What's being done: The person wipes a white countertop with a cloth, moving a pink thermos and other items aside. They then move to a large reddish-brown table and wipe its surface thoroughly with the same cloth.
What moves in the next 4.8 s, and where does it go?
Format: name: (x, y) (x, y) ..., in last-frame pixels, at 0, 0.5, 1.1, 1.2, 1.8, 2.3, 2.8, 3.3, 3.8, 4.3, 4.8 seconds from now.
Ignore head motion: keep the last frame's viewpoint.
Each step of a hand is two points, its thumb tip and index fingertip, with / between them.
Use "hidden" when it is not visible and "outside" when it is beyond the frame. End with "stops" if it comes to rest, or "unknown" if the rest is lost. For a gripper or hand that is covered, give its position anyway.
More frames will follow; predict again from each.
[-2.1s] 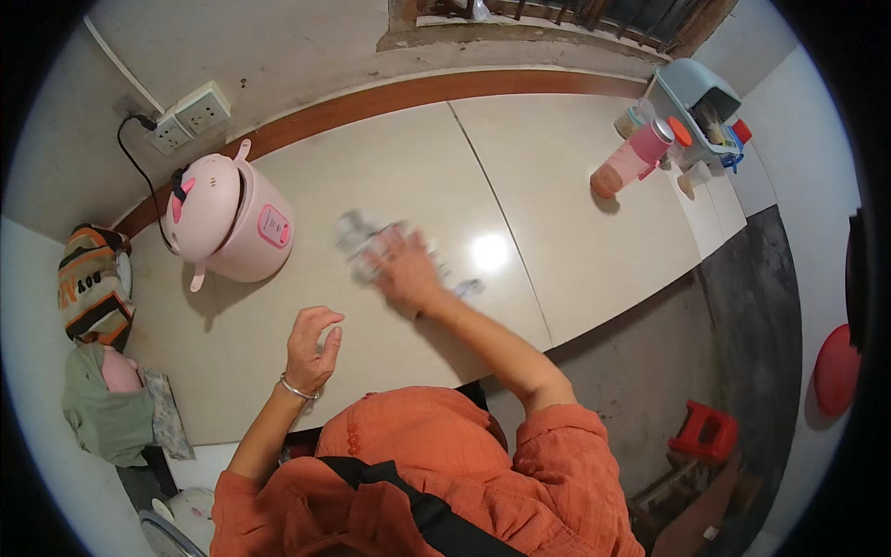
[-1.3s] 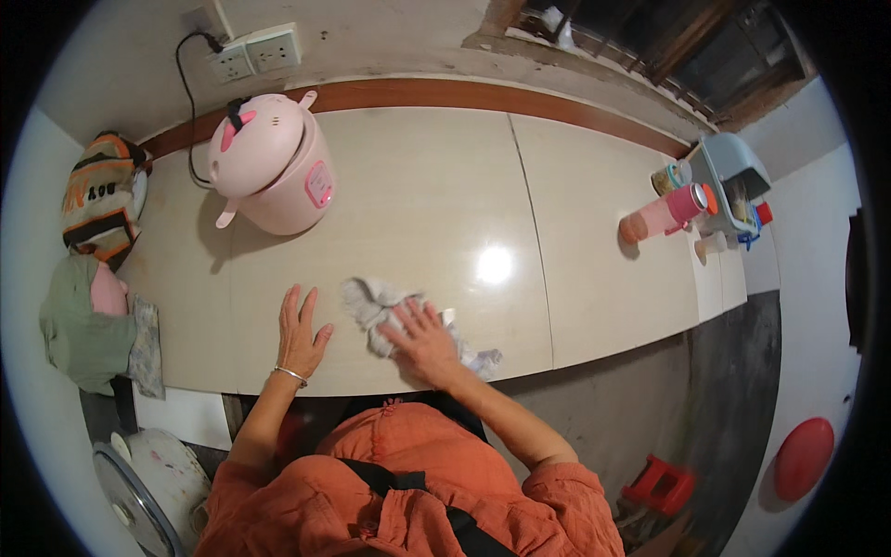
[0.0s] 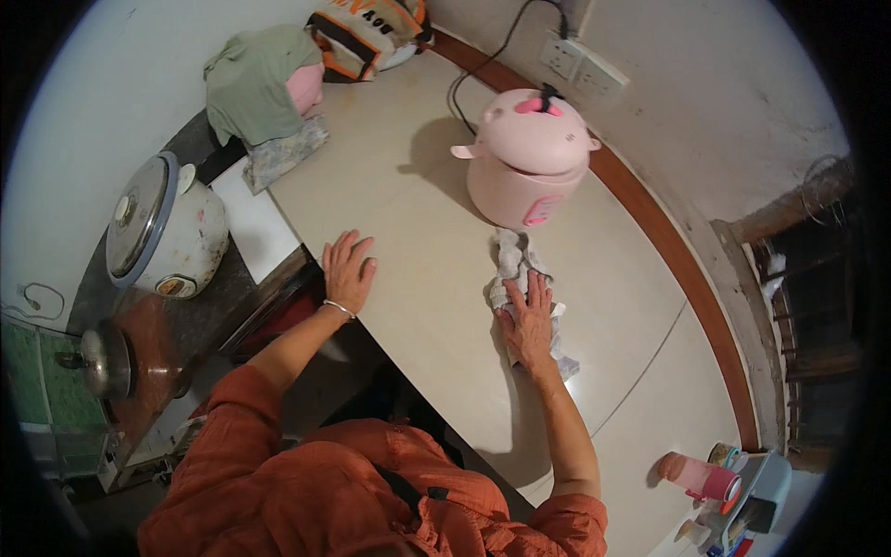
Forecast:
white-grey cloth: (525, 290) (342, 232) (586, 468) (576, 493) (590, 485) (587, 509) (624, 513) (595, 423) (634, 459) (686, 402) (686, 449)
pink thermos bottle: (699, 478) (699, 478) (699, 478) (699, 478) (699, 478) (699, 478) (709, 467) (693, 348) (687, 368) (699, 389) (699, 389)
left hand: (373, 263)/(370, 241) (305, 269)/(297, 245) (428, 317)/(439, 292) (446, 343)/(459, 319) (561, 439)/(577, 415) (643, 480)/(666, 443) (677, 474)/(699, 445) (664, 355)/(662, 314) (659, 372)/(655, 337) (633, 402)/(636, 368) (634, 398)/(633, 370)
right hand: (501, 311)/(508, 281) (316, 248)/(311, 223) (574, 456)/(597, 457) (574, 470)/(595, 476) (578, 481)/(598, 473) (568, 505)/(582, 494) (601, 510)/(617, 501) (581, 414)/(593, 393) (621, 450)/(634, 437) (688, 391)/(697, 379) (690, 436)/(698, 438)

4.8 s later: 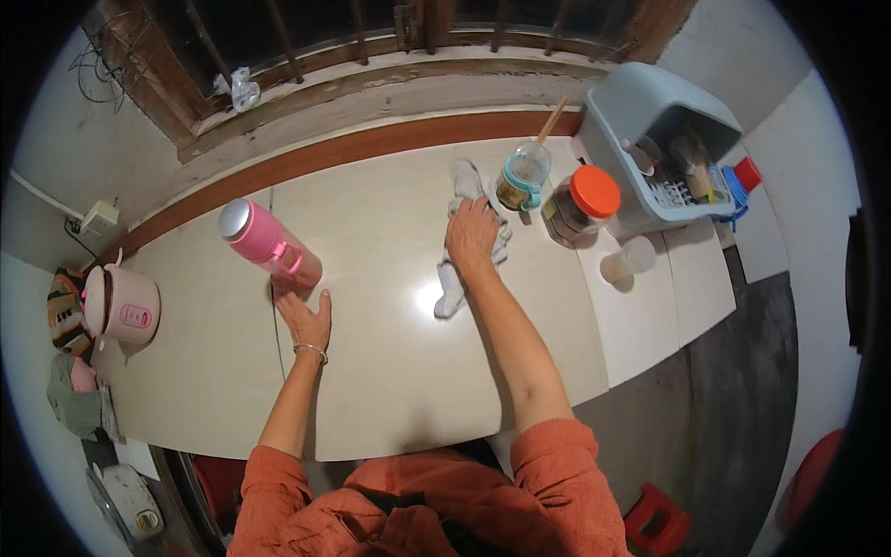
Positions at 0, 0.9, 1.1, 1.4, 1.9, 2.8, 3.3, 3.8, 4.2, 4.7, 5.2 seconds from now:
white-grey cloth: (473, 230) (496, 359) (562, 331) (558, 343) (476, 318) (507, 239) (510, 336) (490, 292) (497, 189) (547, 263) (543, 304)
teal-handled glass cup with chopsticks: (522, 178) (522, 178) (522, 178) (518, 174) (424, 201) (374, 231) stops
jar with orange lid: (581, 205) (581, 205) (581, 205) (581, 205) (581, 205) (581, 205) (587, 202) (512, 172) (458, 203) (457, 205) (468, 207)
left hand: (324, 293)/(291, 284) (446, 308)/(427, 273) (510, 243)/(487, 221) (525, 195)/(517, 199) (409, 224)/(416, 233) (381, 276)/(361, 276) (598, 237)/(556, 169) (529, 201)/(474, 149) (478, 228)/(417, 190) (478, 224)/(409, 197) (628, 280)/(617, 227)
right hand: (455, 219)/(470, 207) (479, 368)/(476, 342) (548, 336)/(555, 310) (542, 366)/(537, 346) (448, 339)/(430, 330) (487, 249)/(499, 218) (492, 375)/(488, 372) (459, 298)/(442, 282) (480, 187)/(480, 164) (522, 272)/(541, 238) (529, 318)/(529, 291)

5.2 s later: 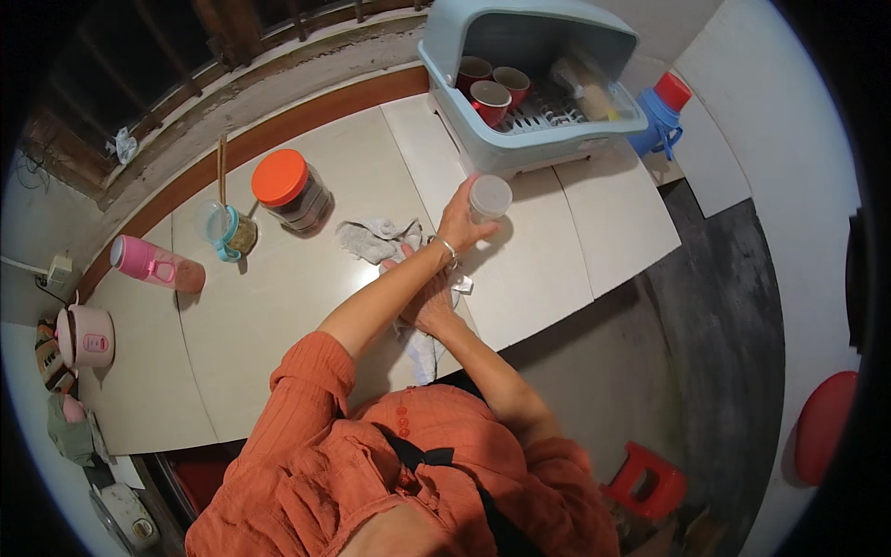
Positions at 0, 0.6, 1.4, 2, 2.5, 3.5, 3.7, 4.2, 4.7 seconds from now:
white-grey cloth: (406, 272) (614, 293) (599, 208) (596, 253) (614, 183) (605, 123) (622, 152) (644, 233) (527, 339)
small translucent plastic container: (487, 202) (368, 177) (382, 177) stops
left hand: (501, 231)/(477, 175) (390, 191)/(360, 168) (424, 260)/(403, 219) (433, 255)/(420, 221) (424, 258)/(400, 231) (444, 262)/(427, 240) (446, 256)/(429, 234) (484, 272)/(474, 248) (542, 366)/(514, 349)
right hand: (391, 288)/(389, 260) (605, 283)/(617, 265) (588, 210)/(592, 187) (579, 265)/(581, 250) (606, 182)/(606, 170) (588, 124)/(590, 112) (609, 155)/(611, 142) (628, 243)/(632, 226) (544, 338)/(529, 325)

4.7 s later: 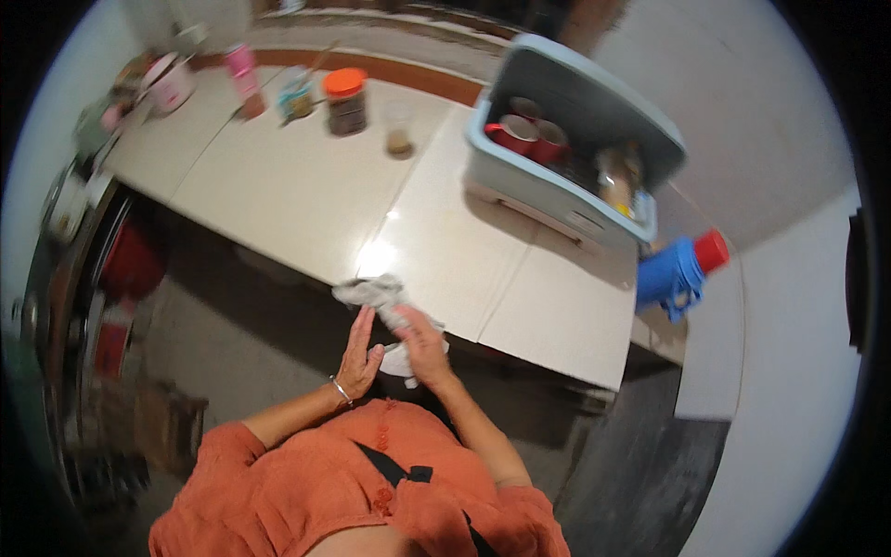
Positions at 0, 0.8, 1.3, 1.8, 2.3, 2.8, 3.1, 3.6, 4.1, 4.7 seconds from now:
white-grey cloth: (390, 313) (341, 391) (286, 434) (256, 460) (263, 507) outside outside outside stops
left hand: (381, 345)/(373, 310) (385, 400)/(348, 388) (289, 448)/(267, 443) (270, 486)/(264, 485) (289, 498)/(280, 513) (377, 513)/(378, 521) (399, 531)/(399, 534) (431, 556)/outside outside outside
right hand: (404, 328)/(401, 305) (343, 385)/(338, 376) (300, 430)/(294, 407) (233, 461)/(239, 445) (247, 516)/(251, 508) outside outside outside outside outside

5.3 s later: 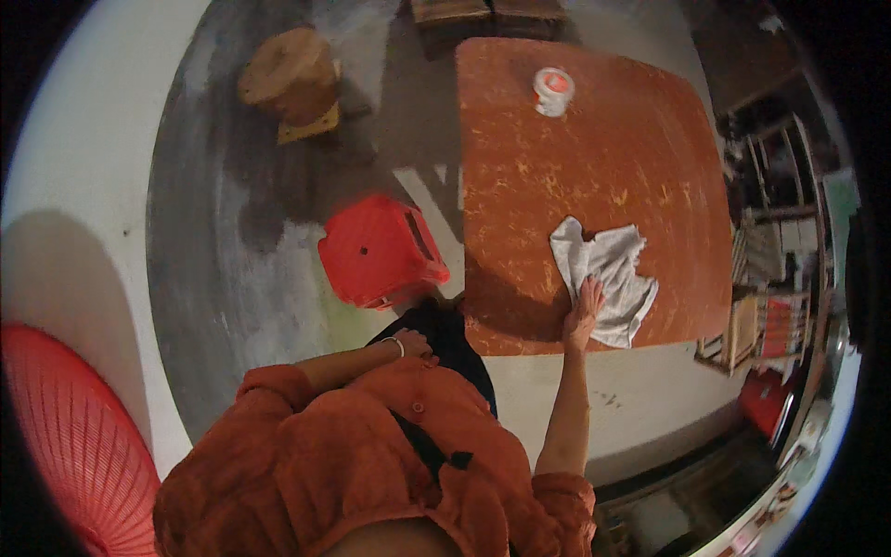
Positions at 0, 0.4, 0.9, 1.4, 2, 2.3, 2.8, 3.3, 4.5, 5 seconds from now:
white-grey cloth: (607, 278) (602, 277) (602, 275) (608, 277) (606, 280) (605, 271) (544, 269) (530, 249) (529, 216) (554, 324)
red plastic stool: (379, 252) (379, 252) (379, 252) (379, 252) (379, 252) (379, 252) (430, 256) stops
left hand: (421, 363)/(424, 356) (429, 348)/(430, 342) (422, 326)/(428, 326) (404, 283)/(410, 284) (390, 242)/(396, 247) (399, 244)/(406, 249) (408, 238)/(418, 244) (466, 179)/(480, 183) (520, 80)/(525, 61) (522, 81)/(528, 62)
right hand: (580, 297)/(584, 278) (577, 295)/(581, 276) (573, 292)/(578, 275) (570, 288)/(579, 279) (596, 266)/(623, 290) (582, 258)/(615, 276) (509, 268)/(529, 271) (508, 246)/(518, 258) (505, 218)/(525, 218) (544, 311)/(558, 319)

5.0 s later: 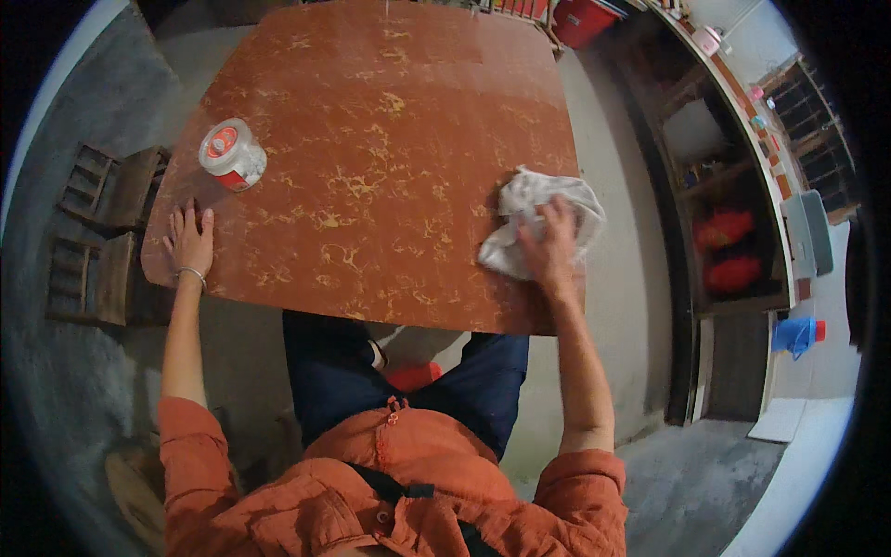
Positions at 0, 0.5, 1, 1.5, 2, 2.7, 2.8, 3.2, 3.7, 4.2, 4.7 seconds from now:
white-grey cloth: (543, 223) (528, 169) (428, 265) (345, 225) (403, 150) (384, 143) (317, 201) (488, 167) (381, 248) (364, 180) (409, 115)
small clear jar with red label: (232, 155) (232, 155) (232, 155) (232, 155) (232, 155) (232, 155) (232, 155) (232, 155) (229, 152) (142, 214) (104, 469)
right hand: (523, 234)/(537, 217) (513, 184)/(526, 165) (443, 304)/(437, 276) (353, 255)/(349, 227) (383, 174)/(393, 149) (367, 169)/(375, 146) (320, 232)/(319, 203) (484, 190)/(490, 166) (401, 282)/(390, 257) (379, 198)/(369, 173) (401, 124)/(408, 103)

